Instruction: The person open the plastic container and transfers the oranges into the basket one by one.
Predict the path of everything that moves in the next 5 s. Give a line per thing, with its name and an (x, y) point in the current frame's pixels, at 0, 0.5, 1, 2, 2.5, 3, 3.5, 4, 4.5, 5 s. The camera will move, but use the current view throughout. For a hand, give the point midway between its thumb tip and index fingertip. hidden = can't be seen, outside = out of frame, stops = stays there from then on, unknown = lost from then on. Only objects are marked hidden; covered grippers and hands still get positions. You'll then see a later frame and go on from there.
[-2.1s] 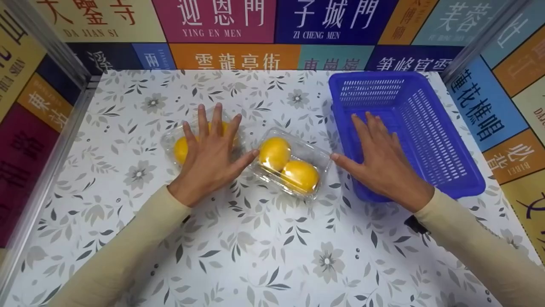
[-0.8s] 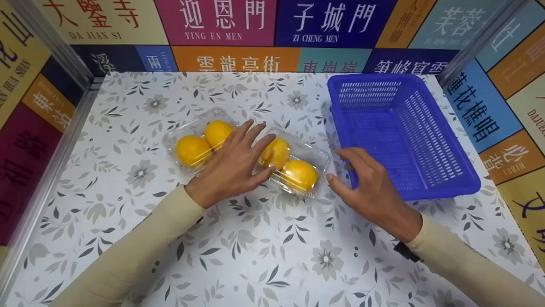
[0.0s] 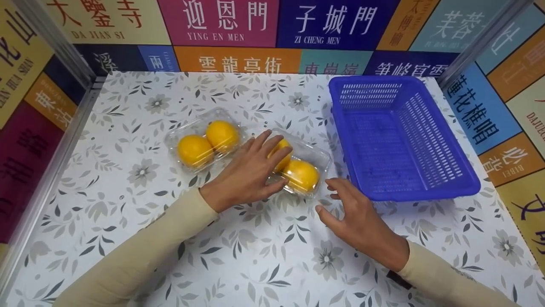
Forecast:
left hand: (294, 161) (302, 167) (307, 173) (311, 179) (311, 178) (314, 174) (318, 169) (317, 167) (317, 164) (314, 160)

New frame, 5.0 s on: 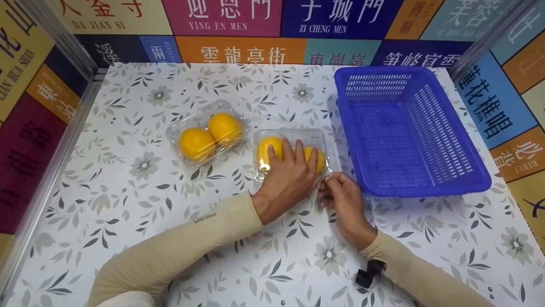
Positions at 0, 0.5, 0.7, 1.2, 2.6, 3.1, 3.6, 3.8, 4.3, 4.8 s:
left hand: (318, 154) (330, 166) (330, 165) (331, 164) (325, 161) (311, 159) (308, 160) (303, 159) (295, 161) (292, 161)

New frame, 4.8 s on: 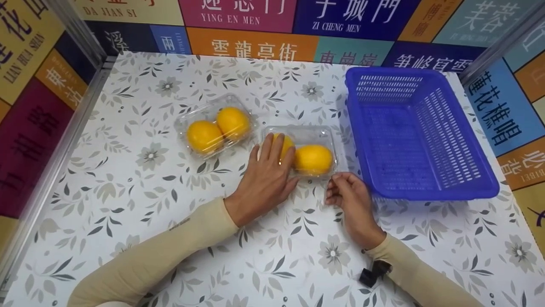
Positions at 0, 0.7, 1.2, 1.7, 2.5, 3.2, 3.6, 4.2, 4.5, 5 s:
left hand: (300, 159) (294, 158) (291, 159) (288, 160) (284, 160) stops
right hand: (337, 175) (337, 174) (337, 174) (337, 174) (338, 174) (325, 179) (316, 180) (309, 180) (306, 180) (300, 181)

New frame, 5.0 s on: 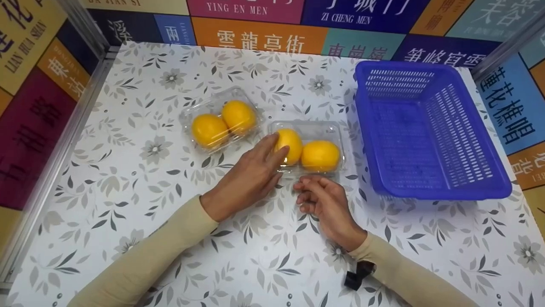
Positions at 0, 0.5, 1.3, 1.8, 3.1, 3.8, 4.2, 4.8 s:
right hand: (307, 177) (300, 178) (294, 177) (289, 176) stops

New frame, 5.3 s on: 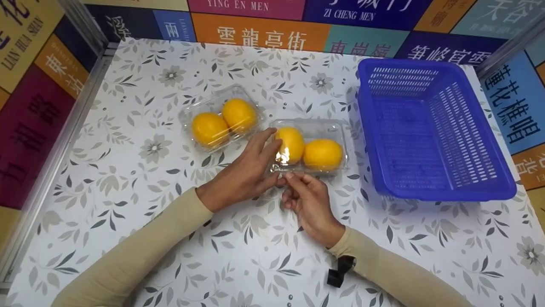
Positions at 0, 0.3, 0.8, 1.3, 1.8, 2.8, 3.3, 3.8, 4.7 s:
left hand: (286, 155) (282, 154) (277, 150) (279, 151) (281, 150) (282, 149) (282, 154) (277, 148) (281, 152)

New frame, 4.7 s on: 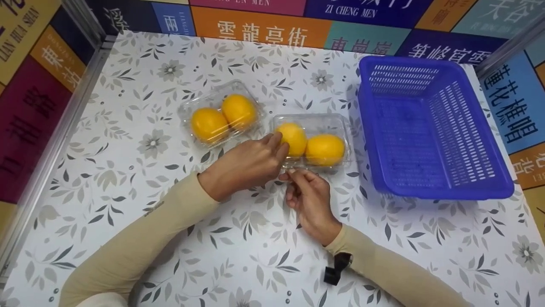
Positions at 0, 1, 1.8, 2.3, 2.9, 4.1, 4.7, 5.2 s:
left hand: (281, 149) (280, 117) (282, 118) (283, 116) (282, 124) (280, 132) stops
right hand: (293, 170) (295, 170) (311, 179) (311, 182) (312, 183) (317, 182) (318, 174) (315, 172)

